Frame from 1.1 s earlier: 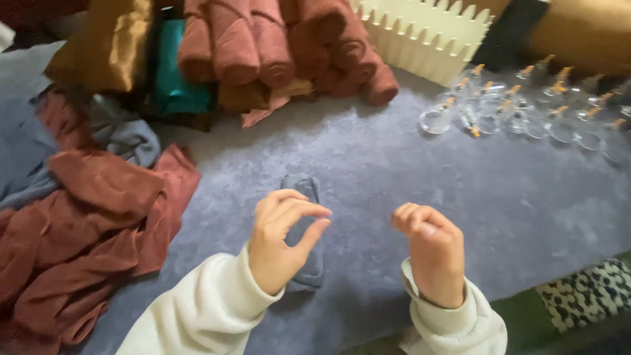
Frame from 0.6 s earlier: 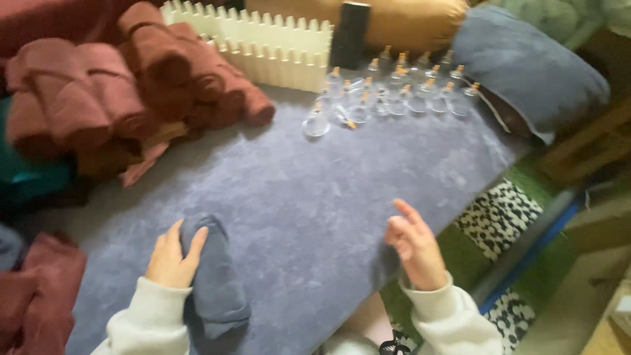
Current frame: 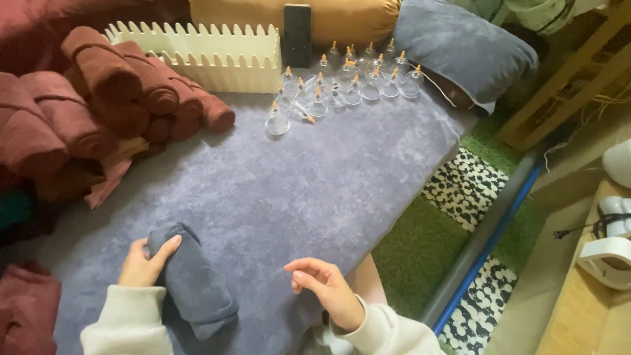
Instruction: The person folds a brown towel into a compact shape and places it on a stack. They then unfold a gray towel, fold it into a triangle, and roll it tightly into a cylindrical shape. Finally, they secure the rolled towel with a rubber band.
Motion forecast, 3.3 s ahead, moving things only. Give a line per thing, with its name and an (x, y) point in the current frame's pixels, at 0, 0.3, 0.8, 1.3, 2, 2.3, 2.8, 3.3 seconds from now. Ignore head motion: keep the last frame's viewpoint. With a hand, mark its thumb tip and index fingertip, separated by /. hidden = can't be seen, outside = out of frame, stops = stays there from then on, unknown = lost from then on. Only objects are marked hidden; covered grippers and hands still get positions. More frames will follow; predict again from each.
rolled gray towel: (194, 281) (209, 276) (247, 268) (243, 261) (237, 259) (208, 271) outside (13, 77)
left hand: (179, 239)/(153, 241) (182, 242)/(185, 236) (213, 278)/(202, 221) (201, 253)/(198, 228) (192, 263)/(220, 231) (168, 238)/(189, 225) outside outside
right hand: (295, 274)/(286, 271) (273, 305)/(264, 270) (292, 279)/(291, 251) (278, 285)/(292, 238) (267, 288)/(280, 247) (237, 293)/(216, 294) outside/(20, 122) (20, 57)/(75, 91)

